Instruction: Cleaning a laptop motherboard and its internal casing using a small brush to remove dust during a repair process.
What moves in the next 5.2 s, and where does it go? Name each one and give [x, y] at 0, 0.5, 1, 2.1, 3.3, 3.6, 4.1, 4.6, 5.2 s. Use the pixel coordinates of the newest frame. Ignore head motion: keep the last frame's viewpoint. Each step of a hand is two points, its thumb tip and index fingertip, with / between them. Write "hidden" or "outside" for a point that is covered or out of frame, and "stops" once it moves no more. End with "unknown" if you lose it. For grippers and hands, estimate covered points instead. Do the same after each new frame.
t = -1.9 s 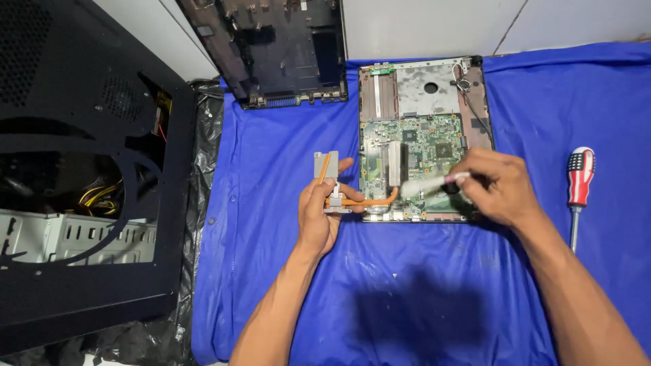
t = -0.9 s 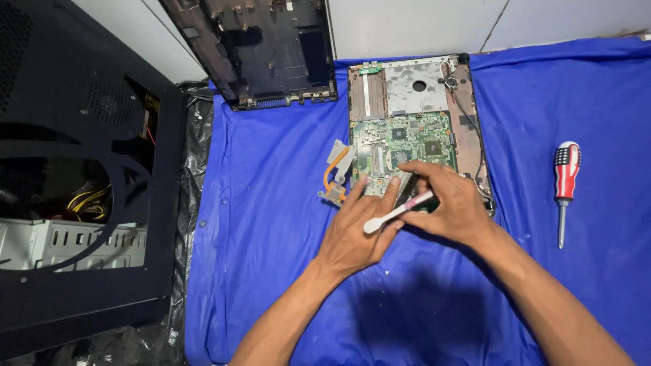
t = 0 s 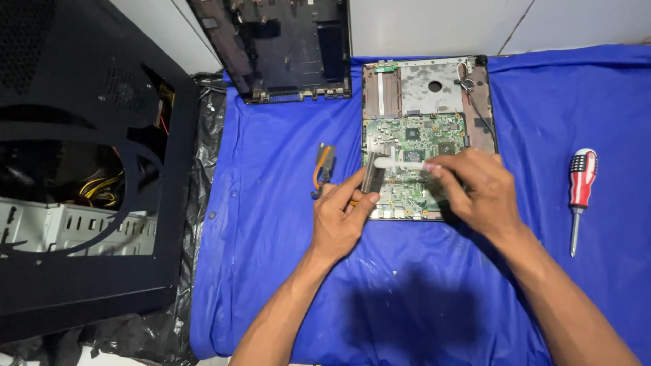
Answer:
heatsink with copper heat pipe: [346, 181] [337, 178] [342, 167] [381, 133] [378, 136] [381, 134] stops
white and pink toothbrush: [423, 166] [426, 160] [460, 135] [458, 144] [458, 136] [460, 137] [455, 139] [445, 144] [459, 133]
left hand: [378, 196]/[367, 169] [376, 193]/[369, 166] [375, 179]/[366, 152] [399, 152]/[400, 133] stops
right hand: [431, 171]/[430, 166] [433, 165]/[435, 161] [472, 145]/[470, 134] [475, 148]/[469, 138] [483, 141]/[469, 135] [481, 143]/[471, 135] [473, 145]/[464, 138] [464, 149]/[455, 140] [477, 141]/[469, 130]

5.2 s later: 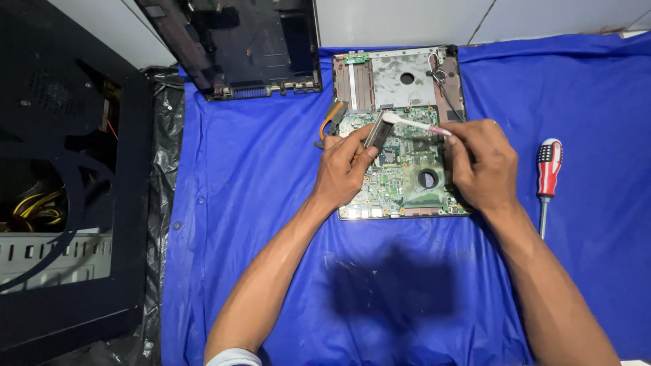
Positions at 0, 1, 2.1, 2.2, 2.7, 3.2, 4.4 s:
white and pink toothbrush: [431, 128] [426, 137] [424, 139] [434, 139] [423, 141] [418, 143] [443, 145]
right hand: [450, 136]/[441, 125] [446, 144]/[444, 136] [444, 145]/[441, 139] [453, 141]/[452, 135] [446, 146]/[443, 140] [440, 150]/[438, 145] [460, 146]/[459, 143]

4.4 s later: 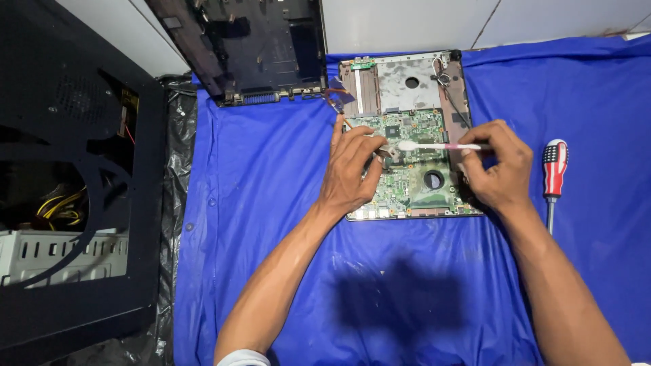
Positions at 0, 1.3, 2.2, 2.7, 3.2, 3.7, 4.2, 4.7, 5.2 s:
heatsink with copper heat pipe: [356, 126] [353, 126] [357, 125] [344, 134] [346, 136] [351, 138] stops
white and pink toothbrush: [449, 146] [428, 154] [425, 149] [427, 151] [440, 144] [425, 148] [430, 140] stops
left hand: [379, 157]/[387, 141] [383, 155]/[392, 130] [382, 154]/[382, 126] [372, 155]/[369, 125] [370, 155]/[367, 125] [377, 158]/[376, 129] [378, 154]/[376, 124] [386, 158]/[385, 130] [380, 155]/[377, 128]
right hand: [465, 148]/[464, 145] [442, 157]/[439, 152] [444, 153]/[440, 149] [444, 155]/[445, 149] [459, 143]/[460, 141] [447, 147]/[448, 143] [452, 141]/[450, 137] stops

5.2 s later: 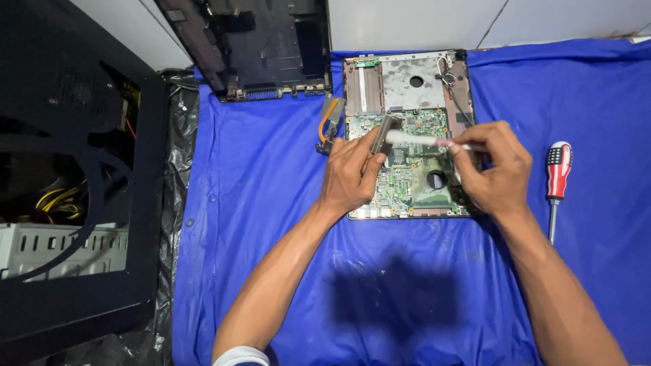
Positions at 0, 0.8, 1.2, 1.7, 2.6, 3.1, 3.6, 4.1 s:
heatsink with copper heat pipe: [357, 136] [350, 133] [353, 135] [356, 135] [330, 142] [336, 140] stops
white and pink toothbrush: [437, 141] [425, 149] [439, 133] [428, 153] [438, 174] [463, 171] [503, 183] [499, 171]
left hand: [383, 154]/[382, 127] [379, 151]/[379, 117] [380, 153]/[383, 121] [376, 156]/[381, 122] [362, 144]/[351, 117] [368, 145]/[359, 117] [367, 145]/[361, 122] [366, 147]/[362, 123]
right hand: [455, 142]/[459, 139] [445, 150]/[446, 148] [460, 138]/[461, 138] [449, 150]/[450, 150] [453, 146]/[467, 163] [485, 142]/[499, 155] [524, 154]/[536, 165] [520, 141]/[530, 153]

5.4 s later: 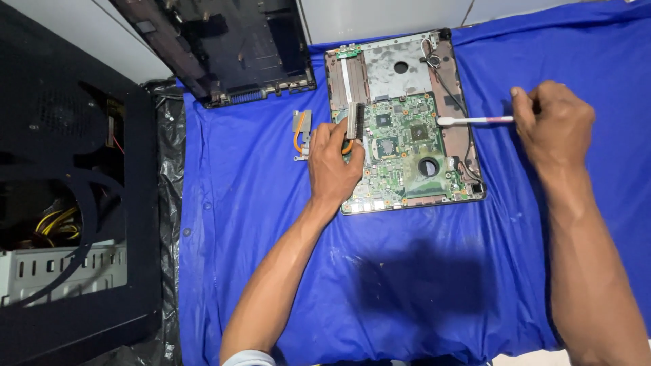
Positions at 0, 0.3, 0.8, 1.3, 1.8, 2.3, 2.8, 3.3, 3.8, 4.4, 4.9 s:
heatsink with copper heat pipe: [328, 138] [328, 139] [328, 139] [327, 139] [324, 138] [234, 163] [261, 182] [261, 188] stops
white and pink toothbrush: [487, 120] [495, 126] [501, 127] [497, 130] [484, 91] [473, 122] [468, 127] [464, 131] [465, 130] [509, 162] [477, 135]
black laptop bottom cover: [226, 43] [226, 43] [226, 43] [226, 43] [226, 43] [226, 43] [226, 43] [226, 39] [258, 25] [389, 84] [399, 66]
left hand: [353, 142]/[347, 119] [353, 143]/[348, 119] [353, 143]/[348, 119] [352, 143]/[348, 119] [354, 141]/[348, 113] [279, 160]/[256, 139] [297, 182]/[282, 154] [188, 73]/[143, 51] [193, 58]/[180, 71] [324, 157]/[332, 148] [340, 113]/[333, 105]
right hand: [520, 89]/[538, 110] [525, 95]/[541, 112] [535, 95]/[553, 113] [533, 97]/[552, 118] [486, 102]/[503, 87] [485, 105]/[498, 107] [481, 111]/[489, 112] [476, 113]/[482, 113] [472, 110]/[480, 109] [468, 128]/[469, 145] [464, 134]/[499, 99]

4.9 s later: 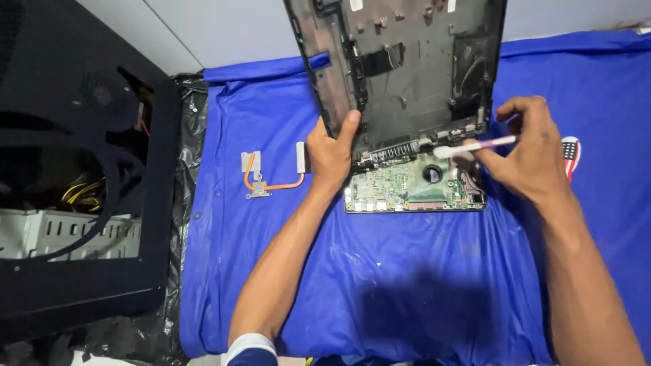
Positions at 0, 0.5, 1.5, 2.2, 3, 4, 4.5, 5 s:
white and pink toothbrush: [481, 145] [434, 142] [445, 136] [455, 135] [418, 126] [398, 4] hidden hidden
black laptop bottom cover: [405, 66] [387, 60] [403, 62] [404, 62] [397, 63] [388, 61] [392, 55] [394, 59]
left hand: [352, 114]/[347, 107] [350, 112]/[347, 107] [358, 113]/[351, 108] [351, 114]/[352, 114] [350, 111]/[355, 106] [351, 111]/[359, 113] [352, 109]/[352, 127] [350, 113]/[354, 123]
right hand: [468, 144]/[503, 113] [439, 149]/[455, 140] [458, 138]/[469, 132] [469, 135]/[482, 130] [436, 124]/[440, 116] outside unknown

